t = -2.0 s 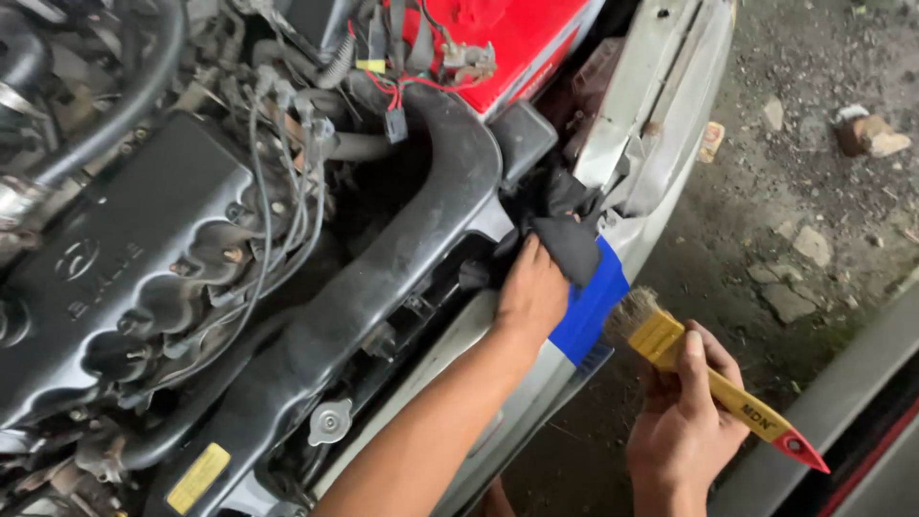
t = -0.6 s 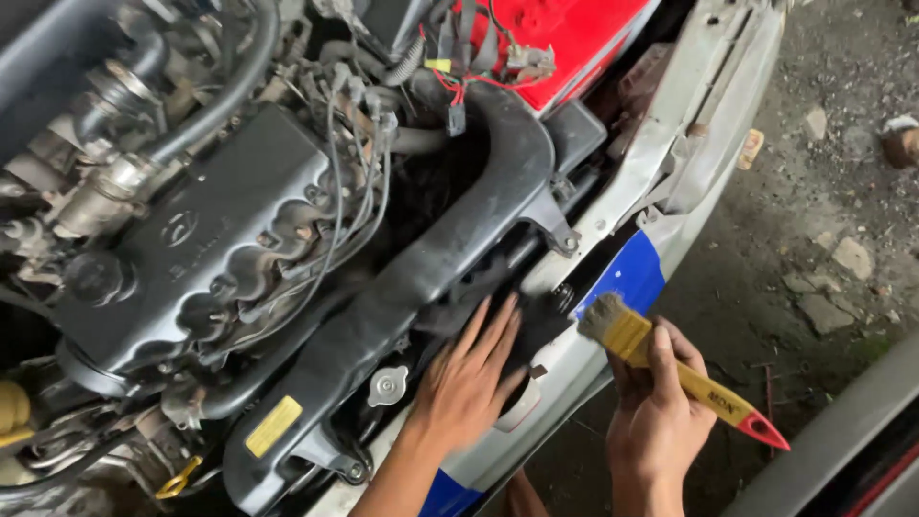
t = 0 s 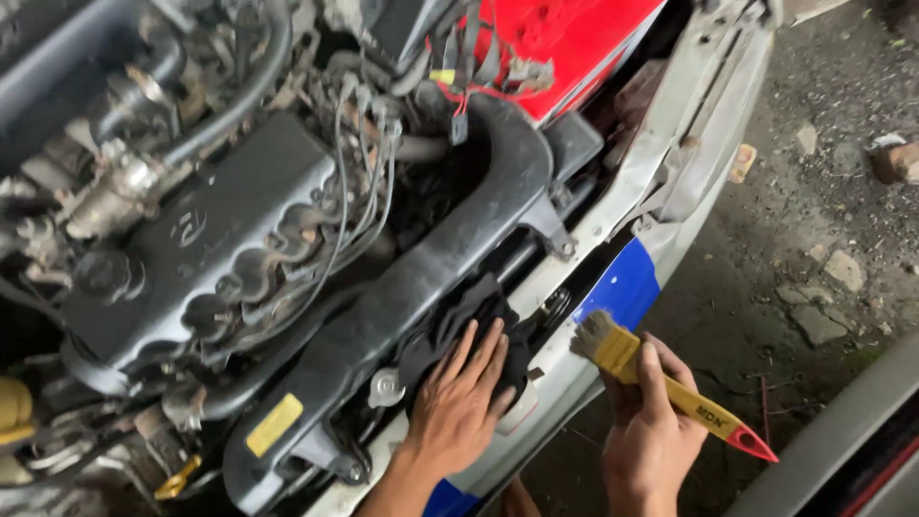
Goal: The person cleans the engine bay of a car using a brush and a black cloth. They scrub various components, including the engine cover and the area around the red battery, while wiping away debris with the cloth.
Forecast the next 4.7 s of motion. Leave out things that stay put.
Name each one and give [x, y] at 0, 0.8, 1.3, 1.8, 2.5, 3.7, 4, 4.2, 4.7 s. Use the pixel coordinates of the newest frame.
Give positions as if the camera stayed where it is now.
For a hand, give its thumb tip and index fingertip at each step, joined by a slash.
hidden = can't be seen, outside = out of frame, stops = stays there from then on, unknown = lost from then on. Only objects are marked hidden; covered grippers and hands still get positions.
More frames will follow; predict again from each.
yellow paintbrush with red tip: [671, 386] [633, 405] [568, 503] [480, 348] [341, 276] [339, 382] [332, 407] [366, 400] [408, 425]
black cloth: [467, 337] [493, 308] [472, 351] [242, 422] [264, 384] [217, 415] [222, 412] [233, 411] [250, 415]
left hand: [512, 392]/[508, 338] [531, 350]/[530, 298] [504, 388]/[501, 331] [169, 409]/[192, 398] [278, 387]/[256, 376] [217, 403]/[224, 388] [225, 400]/[228, 387] [230, 401]/[232, 388] [239, 400]/[239, 387]
right hand: [651, 350]/[649, 342] [614, 366]/[616, 362] [552, 460]/[558, 450] [425, 317]/[447, 284] [359, 283]/[376, 279] [327, 341]/[340, 327] [324, 428]/[332, 423] [350, 363]/[336, 351] [372, 394]/[374, 376]

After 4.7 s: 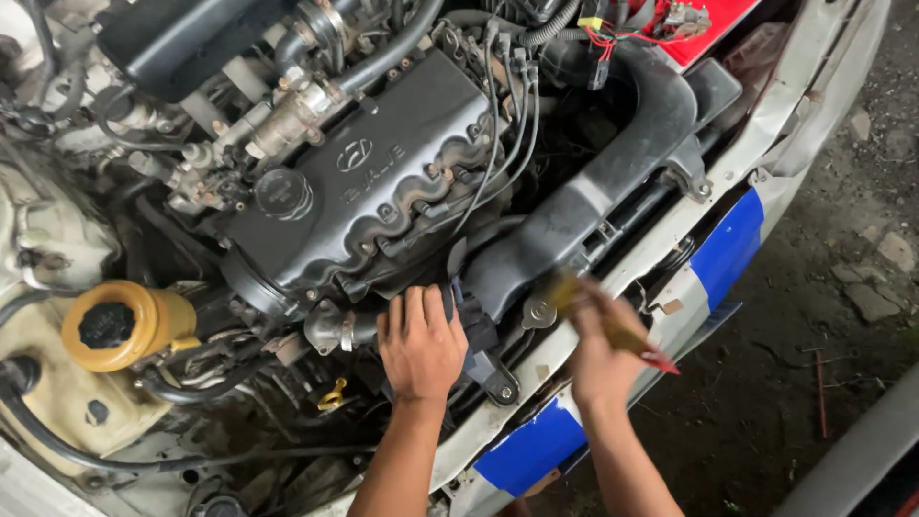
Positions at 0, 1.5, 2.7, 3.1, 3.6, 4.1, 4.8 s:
yellow paintbrush with red tip: [609, 325] [588, 326] [614, 250] [682, 185] [566, 269] [521, 300] [425, 278]
black cloth: [452, 316] [456, 315] [455, 312] [452, 313] [452, 312] [440, 324] [318, 377]
left hand: [450, 298]/[433, 293] [450, 294]/[437, 302] [450, 292]/[435, 292] [447, 294]/[433, 294] [451, 295]/[436, 295] [460, 303]/[434, 309] [282, 365]/[263, 363]
right hand: [569, 298]/[565, 283] [559, 307]/[554, 289] [584, 250]/[581, 247] [641, 180]/[651, 171] [543, 292]/[542, 288] [486, 325]/[484, 319] [411, 310]/[413, 296]

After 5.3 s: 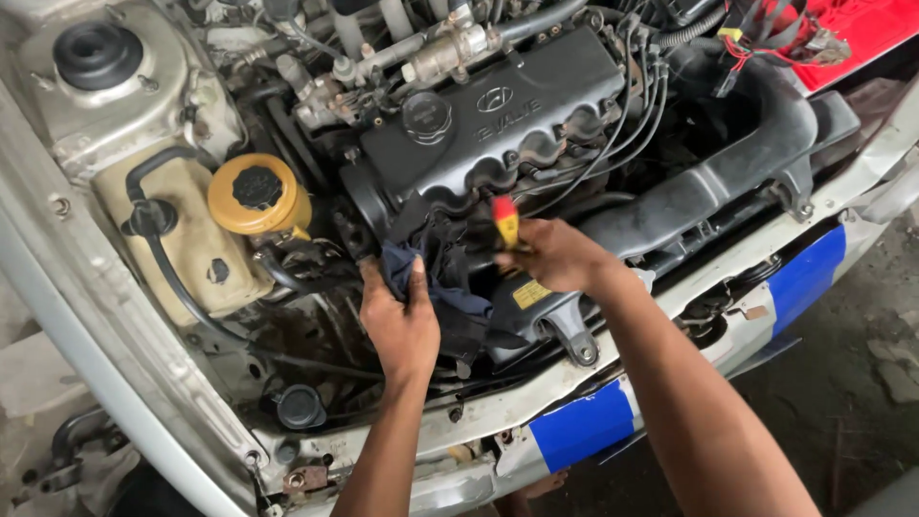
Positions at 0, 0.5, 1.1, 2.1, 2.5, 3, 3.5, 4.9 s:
yellow paintbrush with red tip: [507, 234] [607, 172] [674, 288] [773, 353] [816, 359] [811, 366] [808, 389] [810, 364]
black cloth: [438, 280] [474, 275] [542, 260] [637, 211] [641, 215] [676, 182] [611, 222] [585, 234]
left hand: [406, 261]/[378, 247] [463, 262]/[444, 262] [547, 251]/[529, 231] [678, 249]/[731, 216] [681, 252]/[703, 230] [738, 191]/[721, 153] [681, 246]/[667, 182] [637, 210]/[623, 207]
right hand: [493, 265]/[510, 259] [606, 194]/[607, 169] [631, 287]/[635, 259] [747, 316]/[743, 307] [788, 323]/[791, 314] [781, 327]/[785, 316] [776, 347]/[778, 334] [775, 322]/[781, 312]

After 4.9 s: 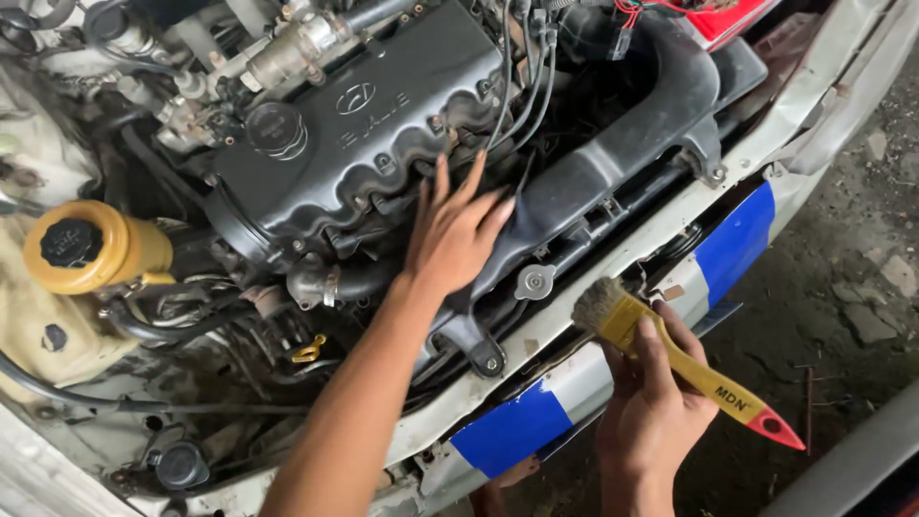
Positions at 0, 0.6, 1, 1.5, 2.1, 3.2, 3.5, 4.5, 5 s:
yellow paintbrush with red tip: [685, 368] [655, 367] [654, 378] [637, 323] [422, 305] [352, 319] [353, 329] [326, 261] [413, 191]
black cloth: [462, 237] [467, 225] [463, 225] [364, 319] [360, 321] [327, 334] [331, 339] [276, 327] [306, 344]
left hand: [509, 206]/[505, 200] [522, 266]/[499, 204] [514, 266]/[479, 212] [365, 320]/[348, 317] [356, 325]/[343, 320] [313, 310]/[300, 304] [315, 311]/[304, 308] [251, 305]/[255, 300] [277, 311]/[285, 310]
right hand: [647, 324]/[659, 309] [619, 327]/[628, 314] [619, 340]/[629, 323] [573, 297]/[586, 269] [400, 317]/[402, 304] [348, 360]/[371, 357] [354, 356]/[375, 358] [339, 303]/[350, 303] [400, 243]/[416, 242]

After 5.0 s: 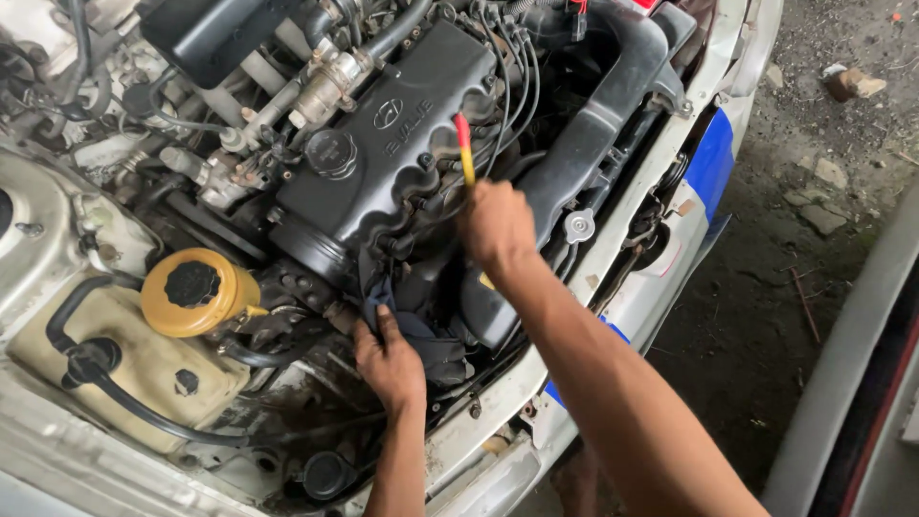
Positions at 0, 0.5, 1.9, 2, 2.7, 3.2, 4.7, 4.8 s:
yellow paintbrush with red tip: [468, 169] [547, 265] [625, 253] [627, 256] [610, 225] [624, 244] [677, 237] [665, 211]
black cloth: [409, 330] [411, 328] [479, 234] [480, 235] [487, 225] stops
left hand: [380, 305]/[379, 308] [378, 300]/[373, 303] [499, 251]/[484, 242] [498, 250]/[485, 242] [506, 244]/[489, 239] stops
right hand: [469, 215]/[479, 214] [540, 270]/[536, 265] [593, 230]/[595, 226] [578, 233]/[578, 238] [560, 211]/[570, 203] [574, 232]/[578, 223] [652, 224]/[655, 201] [647, 205]/[652, 185]

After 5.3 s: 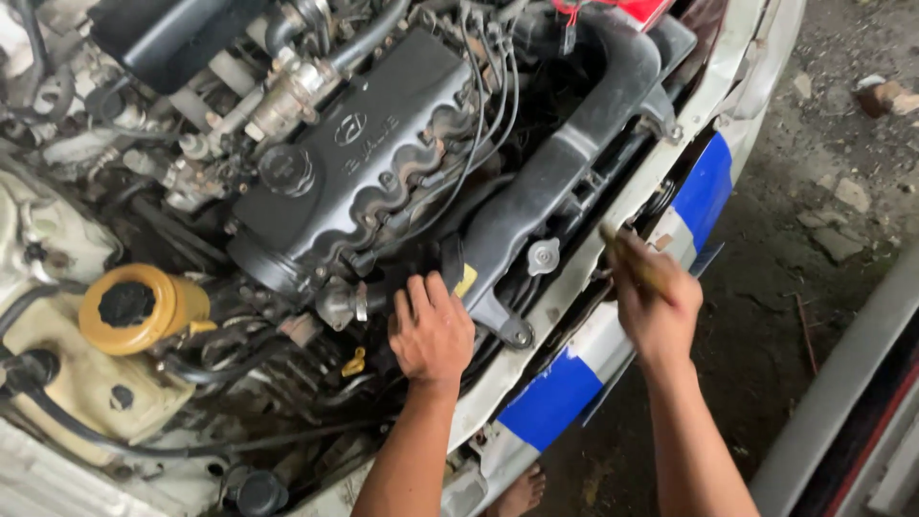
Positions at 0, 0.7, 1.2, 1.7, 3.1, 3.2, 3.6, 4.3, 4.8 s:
yellow paintbrush with red tip: [639, 264] [556, 347] [556, 325] [556, 309] [588, 277] [612, 283] [573, 269] [597, 279] [591, 268]
right hand: [607, 256]/[613, 234] [561, 376]/[557, 361] [539, 332]/[529, 301] [542, 336]/[533, 319] [554, 273]/[566, 261] [574, 279]/[581, 266] [528, 263]/[538, 251] [548, 277]/[553, 263] [559, 260]/[563, 240]

